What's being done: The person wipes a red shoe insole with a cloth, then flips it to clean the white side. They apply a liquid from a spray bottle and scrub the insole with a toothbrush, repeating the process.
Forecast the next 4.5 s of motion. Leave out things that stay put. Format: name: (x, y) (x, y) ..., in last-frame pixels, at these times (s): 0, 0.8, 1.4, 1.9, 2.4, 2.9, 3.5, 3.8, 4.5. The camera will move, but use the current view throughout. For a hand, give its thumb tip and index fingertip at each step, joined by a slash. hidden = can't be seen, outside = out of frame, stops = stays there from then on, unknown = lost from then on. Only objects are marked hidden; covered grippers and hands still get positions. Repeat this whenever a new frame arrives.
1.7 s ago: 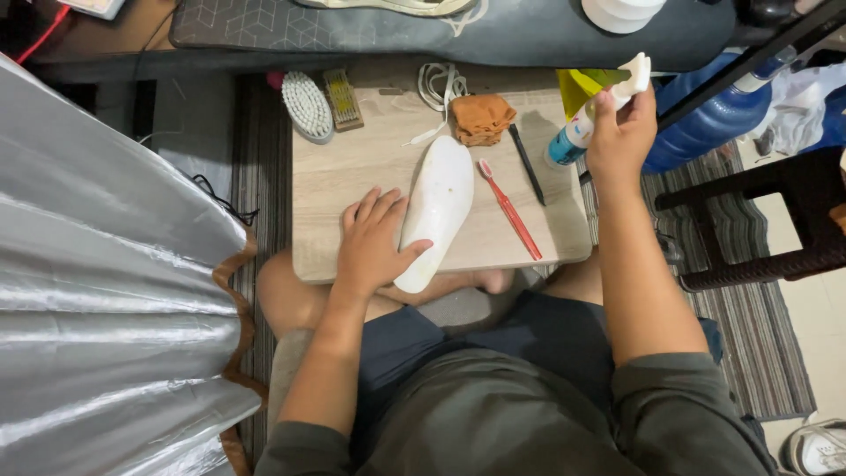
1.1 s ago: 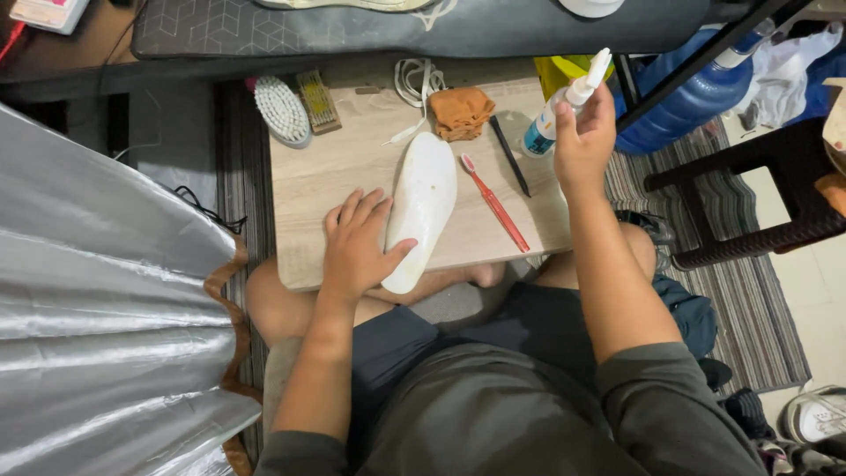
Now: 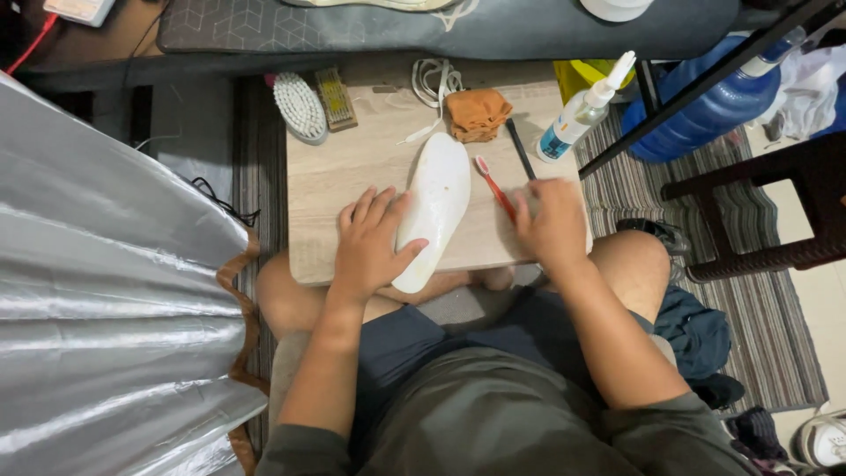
red toothbrush: (506, 202) (476, 221) (461, 225) (463, 242) (468, 228) (477, 217) (471, 215) (464, 236) (471, 220)
left hand: (427, 246)/(405, 196) (422, 246)/(414, 207) (424, 249)/(408, 206) (424, 251)/(408, 206) (426, 252)/(406, 207) (428, 236)/(412, 197) (420, 222)/(417, 190) (422, 221)/(421, 189) (413, 222)/(411, 191)
right hand: (513, 197)/(528, 185) (484, 231)/(483, 222) (464, 234)/(469, 230) (469, 250)/(474, 244) (478, 234)/(485, 236) (488, 227)/(497, 231) (479, 226)/(493, 229) (473, 247)/(487, 251) (480, 234)/(495, 236)

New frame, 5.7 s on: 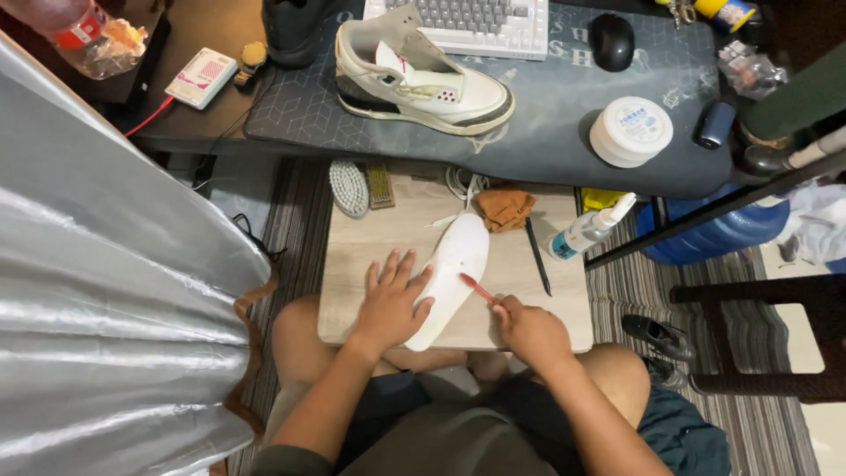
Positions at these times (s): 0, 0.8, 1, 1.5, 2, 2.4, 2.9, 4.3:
red toothbrush: (490, 299) (492, 292) (475, 312) (470, 324) (473, 327) (476, 317) (465, 329) (493, 299)
left hand: (430, 300)/(430, 271) (448, 333)/(424, 271) (443, 331)/(423, 270) (447, 325)/(422, 268) (450, 329)/(424, 267) stops
right hand: (497, 309)/(508, 312) (497, 303)/(509, 308) (483, 323)/(493, 325) (475, 334)/(484, 334) (477, 337)/(486, 339) (480, 329)/(491, 332) (470, 340)/(480, 341) (496, 307)/(512, 311)

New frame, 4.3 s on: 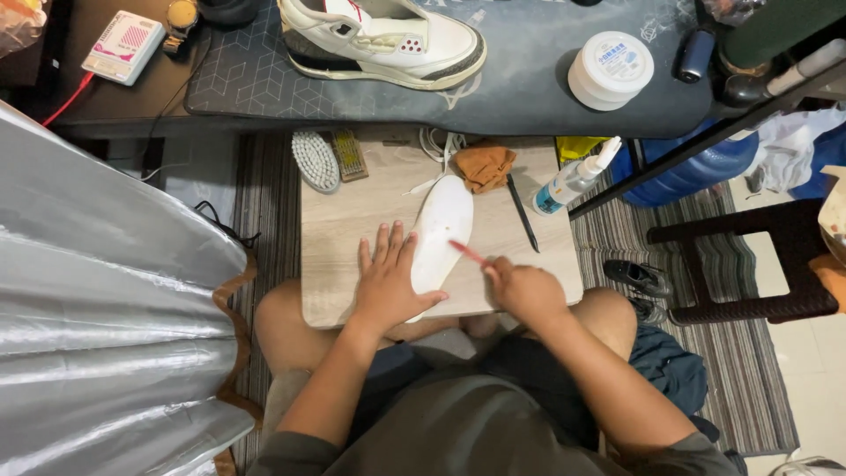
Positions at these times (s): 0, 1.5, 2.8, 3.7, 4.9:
red toothbrush: (484, 263) (478, 260) (468, 257) (450, 295) (457, 259)
right hand: (488, 271)/(503, 273) (483, 269)/(496, 271) (473, 268)/(488, 271) (458, 302)/(465, 300) (464, 267)/(472, 267)

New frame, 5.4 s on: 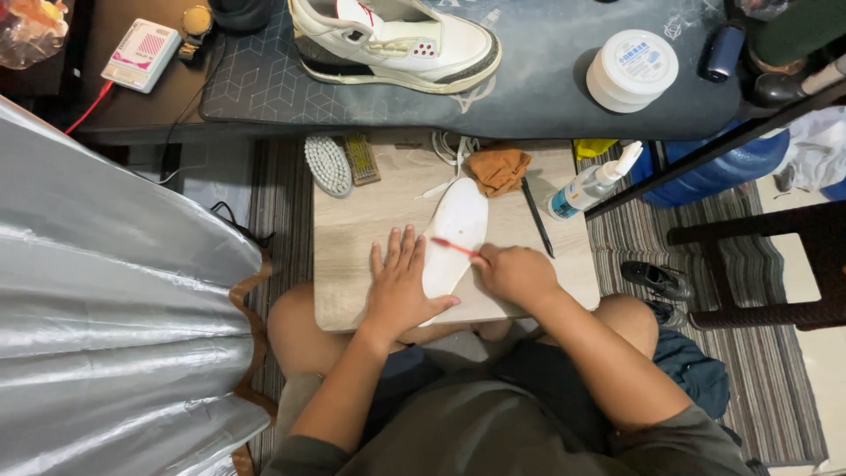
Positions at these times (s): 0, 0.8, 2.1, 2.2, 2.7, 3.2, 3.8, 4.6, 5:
red toothbrush: (471, 253) (471, 247) (463, 288) (469, 271) (467, 285) (472, 253) (468, 272) (469, 263) (460, 280)
right hand: (477, 259)/(489, 260) (479, 253)/(489, 255) (469, 294)/(474, 293) (476, 277)/(480, 276) (471, 291)/(476, 291) (473, 260)/(487, 264) (473, 278)/(481, 281) (473, 269)/(482, 270) (463, 285)/(468, 284)

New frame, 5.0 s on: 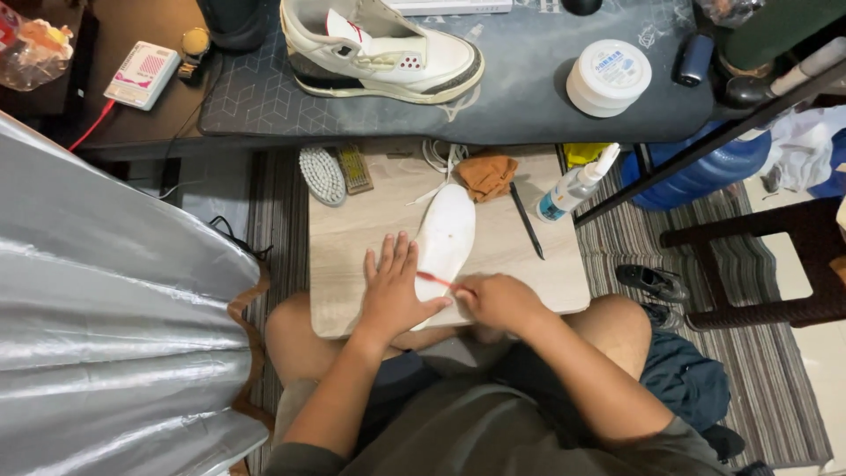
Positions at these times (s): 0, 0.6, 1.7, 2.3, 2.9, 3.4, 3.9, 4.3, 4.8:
red toothbrush: (453, 286) (456, 282) (457, 249) (474, 297) (472, 308) (472, 317) (471, 284) (467, 287) (468, 327)
right hand: (456, 290)/(462, 290) (459, 290)/(464, 291) (464, 254)/(475, 257) (478, 310)/(489, 308) (471, 317)/(486, 327) (471, 332)/(491, 340) (469, 292)/(488, 302) (466, 298)/(483, 308) (472, 344)/(490, 350)

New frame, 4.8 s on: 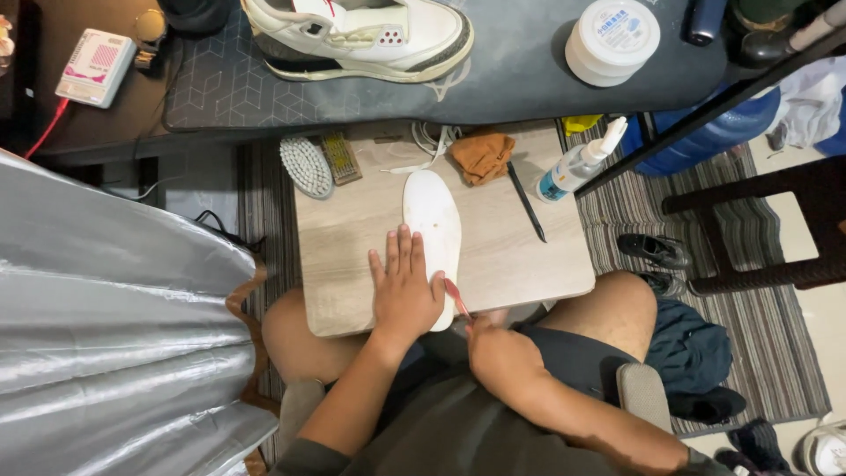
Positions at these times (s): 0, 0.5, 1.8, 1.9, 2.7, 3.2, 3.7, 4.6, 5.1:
red toothbrush: (467, 313) (463, 273) (467, 248) (470, 254) (471, 262) (464, 272) (464, 299) (465, 287) (466, 277)
right hand: (471, 331)/(490, 336) (463, 286)/(479, 297) (467, 260)/(482, 271) (474, 266)/(483, 276) (472, 277)/(486, 288) (463, 284)/(481, 294) (465, 315)/(487, 321) (468, 297)/(487, 304) (468, 285)/(484, 292)

